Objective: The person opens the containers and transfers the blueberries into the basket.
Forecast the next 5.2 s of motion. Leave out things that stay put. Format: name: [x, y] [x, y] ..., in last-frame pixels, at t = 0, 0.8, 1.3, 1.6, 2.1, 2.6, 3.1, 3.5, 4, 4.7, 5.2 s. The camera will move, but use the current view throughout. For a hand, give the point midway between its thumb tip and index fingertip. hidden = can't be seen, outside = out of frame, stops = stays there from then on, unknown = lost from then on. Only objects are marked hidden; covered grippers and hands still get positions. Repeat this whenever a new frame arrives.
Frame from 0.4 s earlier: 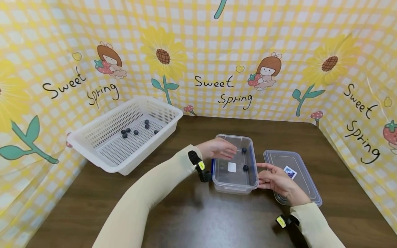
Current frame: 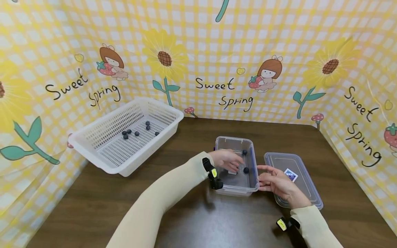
blueberry: [246, 170] [248, 167] [250, 165] [241, 145] [209, 121] [177, 112] [153, 112] [141, 117] [123, 120] hidden hidden
left hand: [236, 163] [242, 170] [244, 163] [234, 143] [203, 119] [171, 110] [148, 110] [137, 114] [119, 117] [153, 117] [179, 116]

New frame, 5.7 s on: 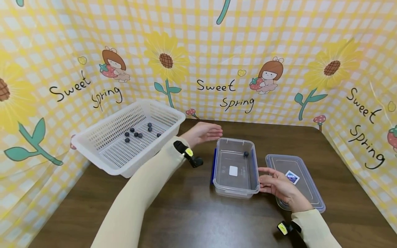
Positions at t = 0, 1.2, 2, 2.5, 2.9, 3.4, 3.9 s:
blueberry: [246, 154] [246, 154] [247, 153] [249, 151] [241, 135] [194, 110] hidden
left hand: [213, 128] [236, 149] [242, 150] [245, 150] [235, 135] [189, 111] unknown

